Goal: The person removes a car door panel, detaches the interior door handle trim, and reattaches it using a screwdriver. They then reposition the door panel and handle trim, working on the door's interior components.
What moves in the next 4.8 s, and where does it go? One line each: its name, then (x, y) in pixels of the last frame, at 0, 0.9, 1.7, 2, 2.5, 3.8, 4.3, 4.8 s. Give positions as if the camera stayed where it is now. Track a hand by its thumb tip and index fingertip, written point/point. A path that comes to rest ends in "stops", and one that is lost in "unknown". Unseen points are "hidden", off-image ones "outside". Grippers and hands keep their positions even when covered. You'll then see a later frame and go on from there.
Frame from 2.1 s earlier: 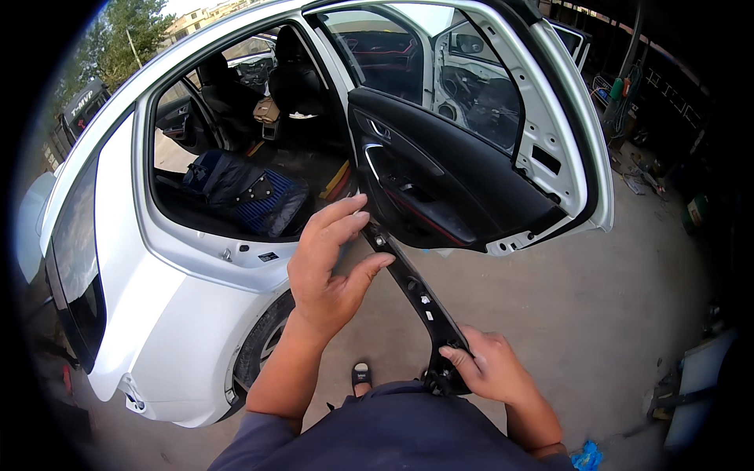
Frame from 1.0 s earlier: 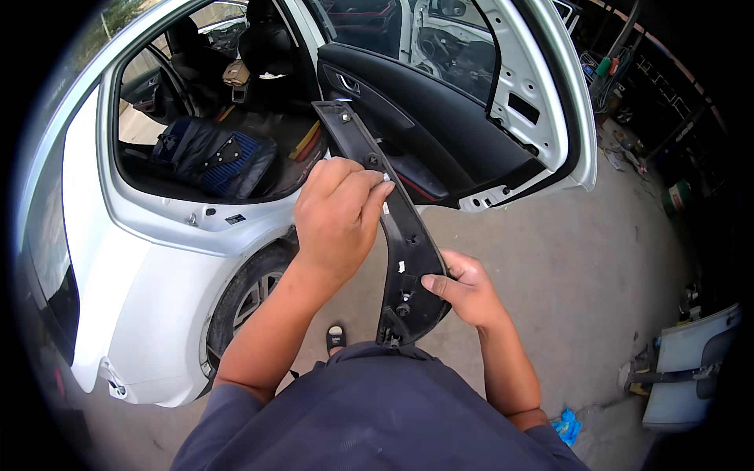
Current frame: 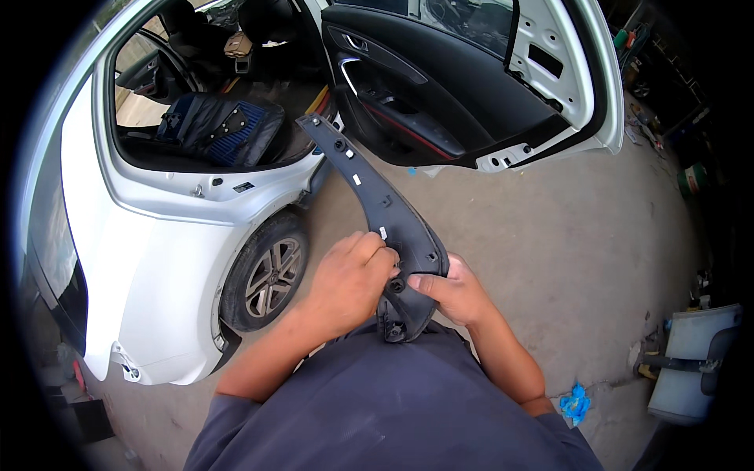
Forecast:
black curved plastic door trim: (386, 214) (389, 209) (389, 208) (391, 210) (381, 215) (380, 253) (459, 274) (574, 312)
small white trim clip: (396, 266) (416, 262) (417, 258) (420, 263) (416, 267) (407, 312) hidden hidden
left hand: (389, 273)/(392, 261) (406, 264)/(406, 253) (412, 262)/(409, 254) (414, 264)/(412, 257) (413, 273)/(413, 259) (385, 286)/(395, 267) (458, 312)/(456, 312) (577, 334)/(564, 338)
right hand: (413, 274)/(402, 260) (406, 277)/(399, 267) (410, 279)/(403, 264) (406, 277)/(403, 266) (404, 279)/(392, 269) (410, 320)/(422, 317) (477, 333)/(483, 330) (552, 371)/(560, 353)

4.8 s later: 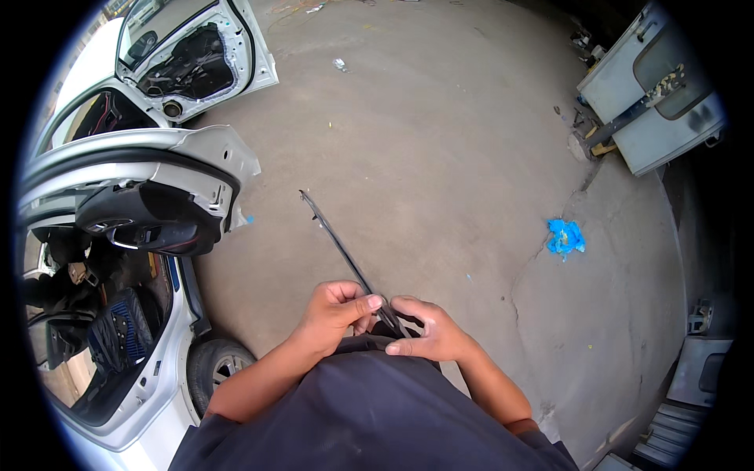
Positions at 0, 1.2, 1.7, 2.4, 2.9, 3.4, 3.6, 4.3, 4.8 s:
black curved plastic door trim: (357, 273) (501, 98) (491, 62) (366, 40) (264, 62) (192, 86) (173, 101) (160, 102) (160, 106)
left hand: (377, 295)/(367, 311) (501, 116)/(496, 123) (498, 72)/(494, 78) (389, 44)/(387, 49) (292, 57)/(294, 64) (226, 65)/(225, 74) (210, 69)/(211, 77) (200, 71)/(200, 76) (191, 72)/(186, 84)
right hand: (386, 351)/(390, 318) (497, 139)/(510, 130) (499, 97)/(503, 84) (399, 45)/(394, 54) (307, 70)/(303, 64) (241, 81)/(235, 70) (227, 83)/(221, 77) (202, 66)/(191, 82) (172, 68)/(175, 99)

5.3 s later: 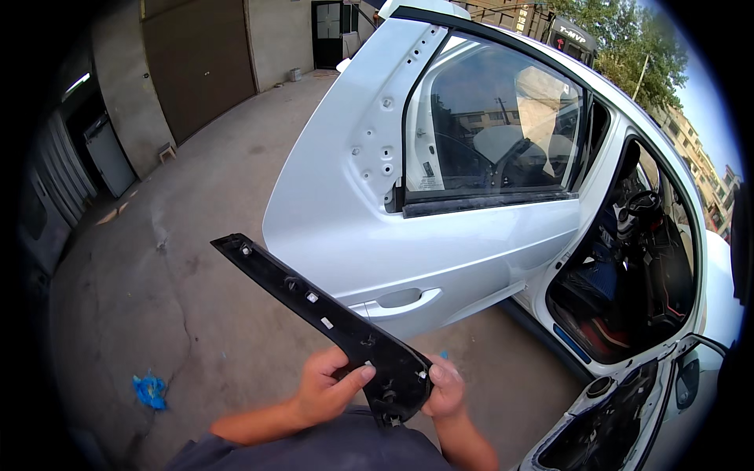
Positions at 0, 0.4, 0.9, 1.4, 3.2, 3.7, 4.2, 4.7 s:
black curved plastic door trim: (348, 330) (316, 318) (263, 289) (260, 273) (483, 437) (495, 442) (491, 448) (467, 443)
small white trim clip: (422, 374) (364, 365) (246, 298) (235, 286) (453, 460) (490, 458) (491, 463) outside
left hand: (370, 371)/(376, 358) (309, 349)/(318, 339) (218, 293)/(224, 291) (215, 273)/(221, 274) (429, 426)/(430, 423) (463, 417)/(458, 419) (469, 427)/(464, 430) (358, 431)/(366, 433)
right hand: (438, 366)/(399, 358) (383, 267)/(392, 281) (407, 158)/(413, 147) (416, 157)/(431, 139) (527, 437)/(522, 423) (551, 435)/(544, 429) (537, 446)/(537, 432) (461, 459)/(468, 429)

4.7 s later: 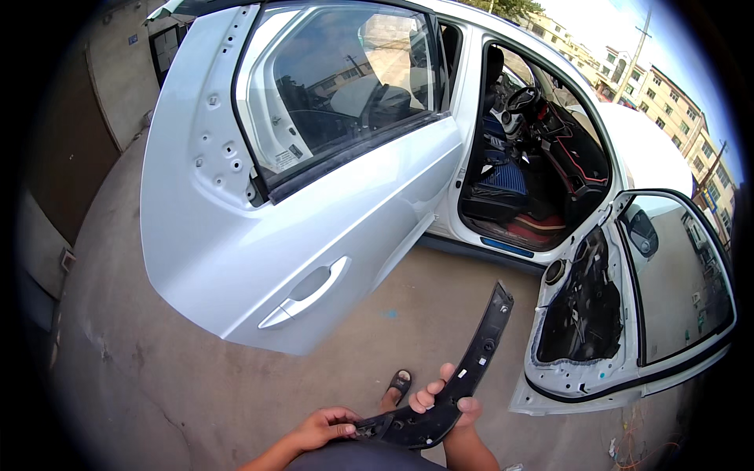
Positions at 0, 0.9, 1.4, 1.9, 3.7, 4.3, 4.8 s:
black curved plastic door trim: (459, 383) (233, 305) (212, 279) (216, 271) (356, 152) stops
small white trim clip: (428, 442) (158, 359) (157, 291) (168, 264) hidden hidden hidden
left hand: (353, 427)/(362, 424) (187, 430)/(201, 423) (132, 324)/(142, 321) (143, 276)/(163, 255) (350, 151)/(342, 156) (330, 153)/(327, 156) (336, 147)/(333, 151)
right hand: (460, 404)/(447, 374) (153, 299)/(137, 289) (161, 242)/(154, 238) (192, 226)/(191, 229) (332, 213)/(335, 214) (319, 227)/(321, 228) (304, 236)/(307, 245)

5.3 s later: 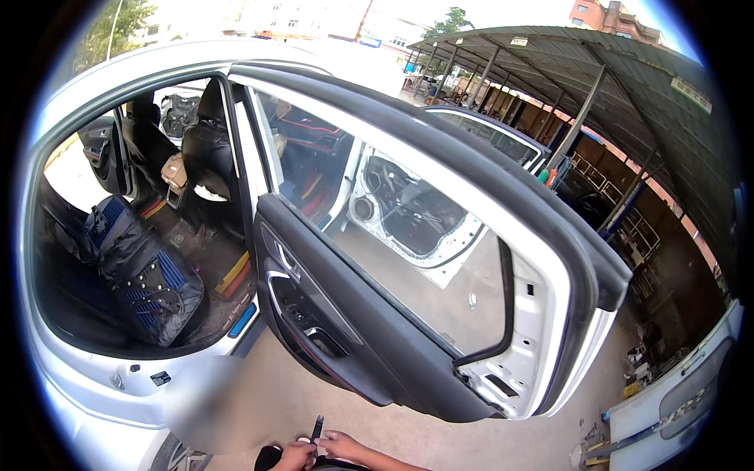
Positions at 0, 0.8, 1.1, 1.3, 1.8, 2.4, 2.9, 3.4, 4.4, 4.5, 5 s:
metal forked pry tool: (316, 436) outside (508, 462) (532, 449) (537, 379) (505, 345) (493, 338) (483, 339) (509, 349) stops
left hand: (310, 443)/(311, 448) outside (460, 453)/(459, 459) (487, 436)/(483, 439) (532, 423)/(485, 412) (570, 390)/(524, 418) (544, 378)/(542, 422) (536, 374)/(497, 426) (538, 387)/(535, 365) (539, 389)/(537, 364) (535, 381)/(616, 370)
right hand: (314, 439)/(320, 444) outside (487, 469)/outside (513, 456)/(515, 458) (524, 391)/(525, 386) (495, 348)/(487, 335) (487, 338)/(471, 328) (482, 325)/(467, 317) (495, 355)/(479, 344) (495, 358)/(477, 348) (491, 350)/(475, 354)

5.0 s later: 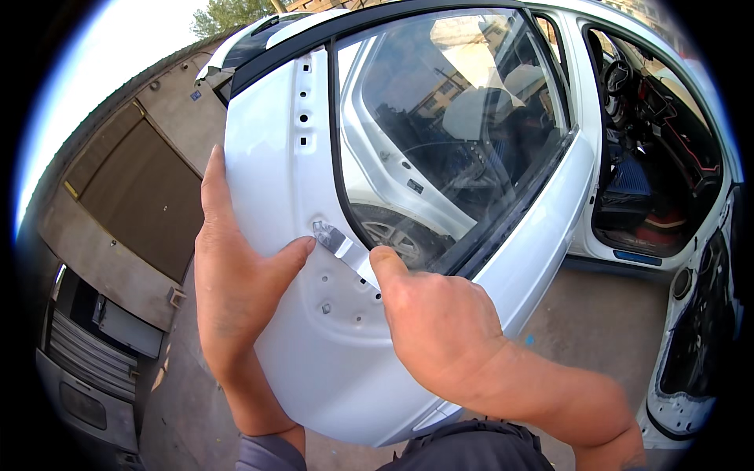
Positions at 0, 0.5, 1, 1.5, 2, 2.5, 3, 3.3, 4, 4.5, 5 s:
metal forked pry tool: (357, 258) (356, 258) (358, 254) (364, 270) (381, 325) (367, 325) (363, 325) (359, 324) (360, 323) (360, 329) (362, 323)
small white trim clip: (318, 226) (318, 226) (319, 234) (319, 242) hidden hidden hidden hidden hidden hidden hidden
left hand: (298, 239)/(223, 147) (303, 231)/(224, 162) (311, 221)/(234, 160) (307, 247)/(305, 247) (212, 295)/(239, 293) (317, 305)/(283, 280) (308, 303)/(263, 296) stops
right hand: (405, 307)/(393, 260) (402, 296)/(385, 252) (401, 290)/(387, 248) (404, 298)/(390, 269) (427, 352)/(405, 320) (412, 354)/(394, 321) (406, 360)/(389, 321) (400, 356)/(384, 320) (399, 346)/(385, 318) (401, 363)/(389, 326) (405, 348)/(396, 327)

